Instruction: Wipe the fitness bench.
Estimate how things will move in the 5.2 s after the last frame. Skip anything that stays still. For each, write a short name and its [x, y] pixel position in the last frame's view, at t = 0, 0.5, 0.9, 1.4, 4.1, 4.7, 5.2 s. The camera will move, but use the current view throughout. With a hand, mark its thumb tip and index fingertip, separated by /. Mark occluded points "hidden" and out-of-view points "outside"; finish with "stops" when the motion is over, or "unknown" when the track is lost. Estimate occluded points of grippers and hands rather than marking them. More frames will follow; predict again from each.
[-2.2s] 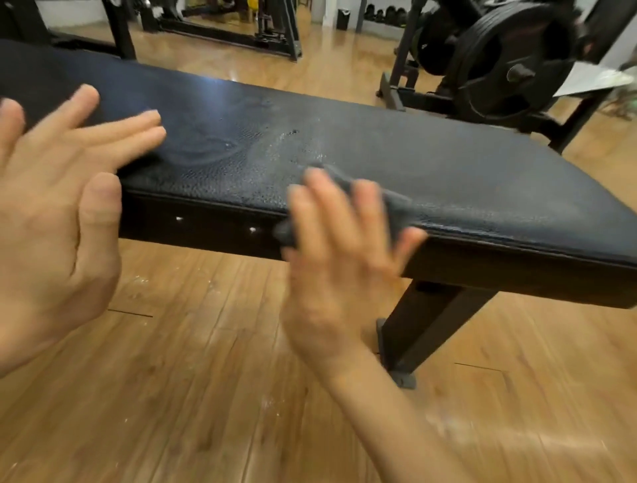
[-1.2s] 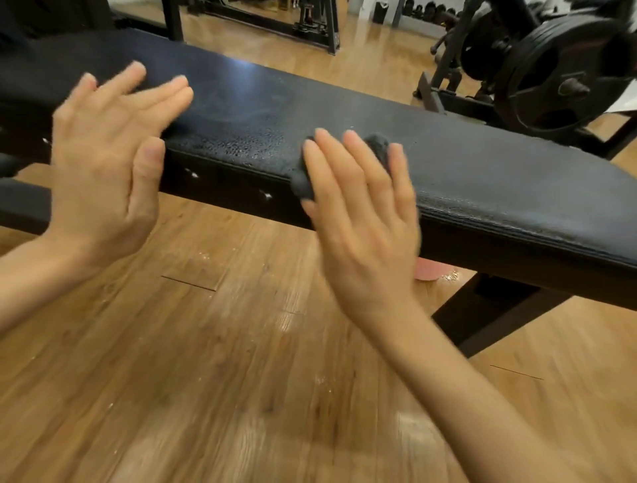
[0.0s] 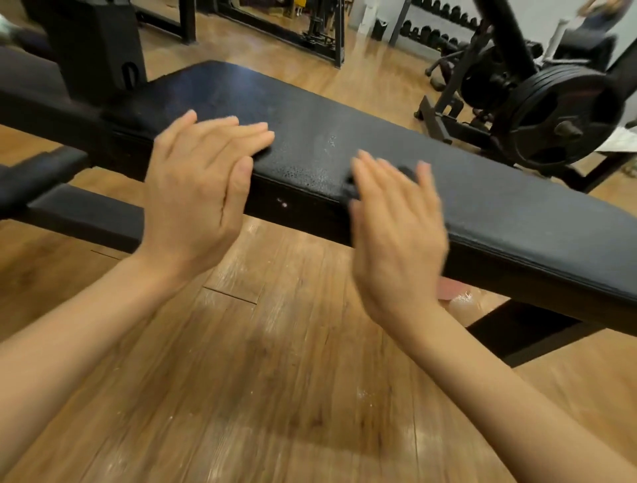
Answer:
dark grey cleaning cloth: [383, 187] [331, 179] [371, 203] [319, 198] [279, 177] [210, 145] [291, 174]
left hand: [241, 149]/[262, 124] [240, 153]/[260, 127] [232, 145]/[259, 126] [230, 154]/[259, 129] [57, 121]/[83, 80] [153, 127]/[174, 83] [180, 176]/[191, 114]
right hand: [364, 191]/[369, 157] [318, 181]/[322, 145] [357, 222]/[341, 178] [301, 220]/[277, 171] [285, 206]/[233, 151] [203, 167]/[192, 130] [324, 190]/[287, 172]

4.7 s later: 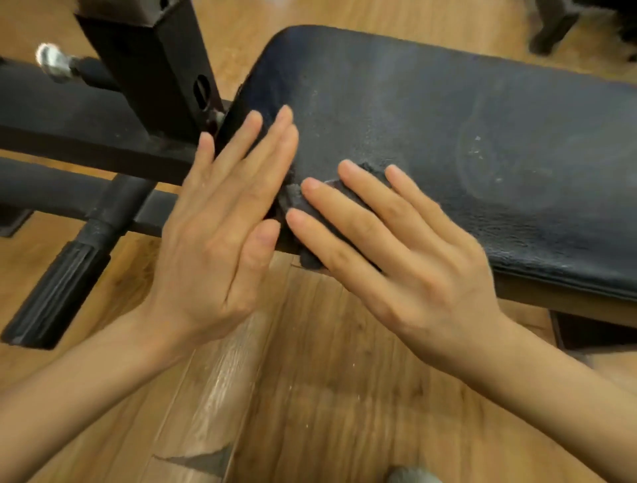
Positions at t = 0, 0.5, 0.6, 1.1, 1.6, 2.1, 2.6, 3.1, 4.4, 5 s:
dark grey cleaning cloth: [333, 207] [441, 230] [461, 242] outside hidden hidden hidden hidden outside outside
left hand: [268, 204]/[275, 125] [311, 266]/[302, 165] [319, 308]/[315, 189] unknown
right hand: [327, 235]/[310, 193] [495, 257]/[429, 222] [534, 288]/[457, 231] unknown

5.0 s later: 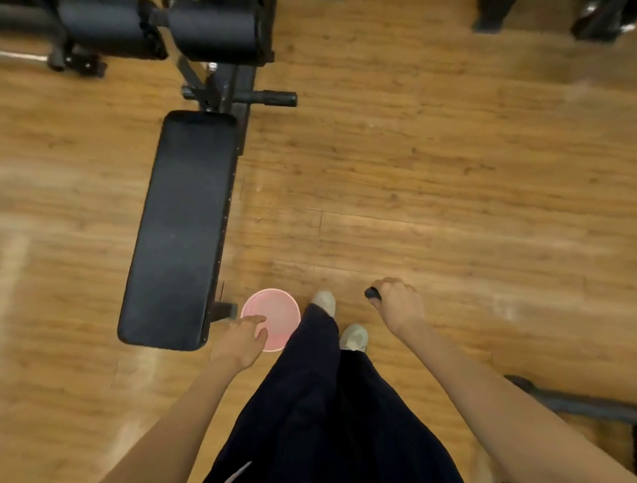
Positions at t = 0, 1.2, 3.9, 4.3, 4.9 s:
dark grey cleaning cloth: [373, 294] [267, 162] hidden hidden [229, 161]
left hand: [261, 329]/[263, 318] [234, 178]/[226, 168] unknown
right hand: [378, 295]/[377, 293] [261, 158]/[260, 161] unknown

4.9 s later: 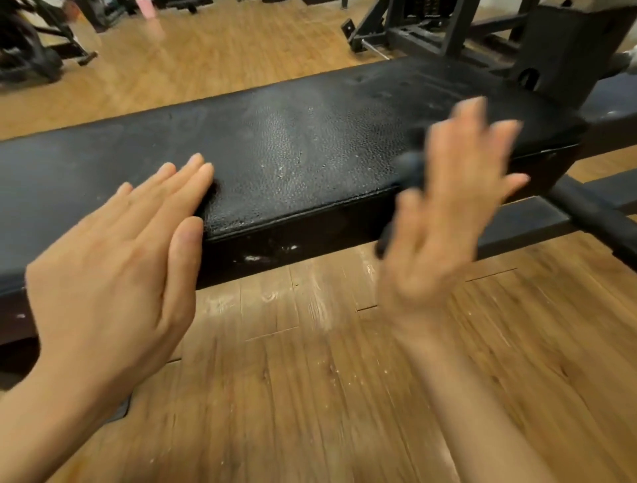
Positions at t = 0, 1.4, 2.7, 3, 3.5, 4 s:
dark grey cleaning cloth: [410, 189] [278, 200] [198, 228] [165, 237] [104, 253] [11, 273]
left hand: [182, 208]/[203, 154] [134, 245]/[120, 178] outside outside outside outside
right hand: [429, 180]/[456, 127] [236, 203]/[248, 160] [165, 238]/[198, 182] [89, 239]/[102, 184] [92, 275]/[92, 201] outside

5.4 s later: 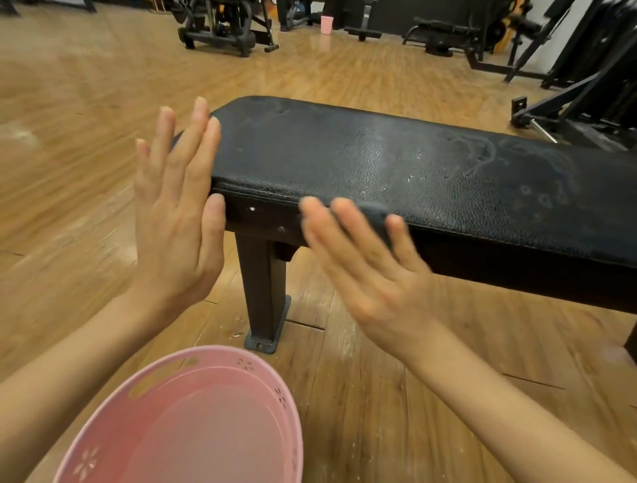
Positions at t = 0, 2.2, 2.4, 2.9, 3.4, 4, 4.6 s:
dark grey cleaning cloth: [363, 221] hidden hidden hidden [225, 202] [312, 211] [301, 209]

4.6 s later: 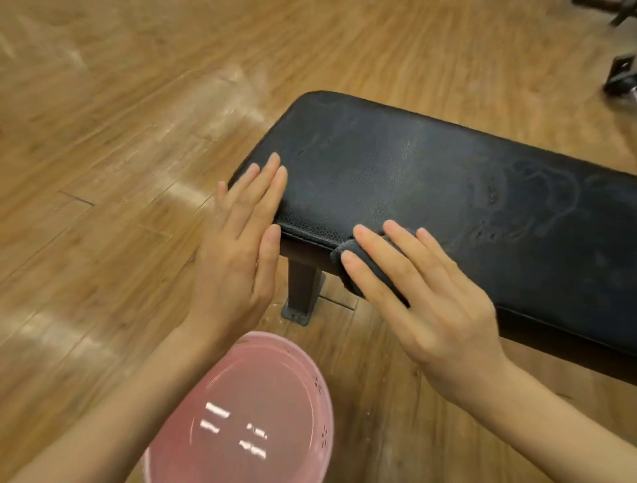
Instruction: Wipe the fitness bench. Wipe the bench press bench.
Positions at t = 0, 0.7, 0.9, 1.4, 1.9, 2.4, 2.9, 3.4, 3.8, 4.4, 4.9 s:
dark grey cleaning cloth: [366, 261] [405, 313] [523, 421] hidden hidden hidden hidden hidden hidden hidden hidden
left hand: [268, 218]/[277, 168] [253, 244]/[241, 176] unknown
right hand: [392, 264]/[364, 240] [513, 458]/[426, 323] unknown

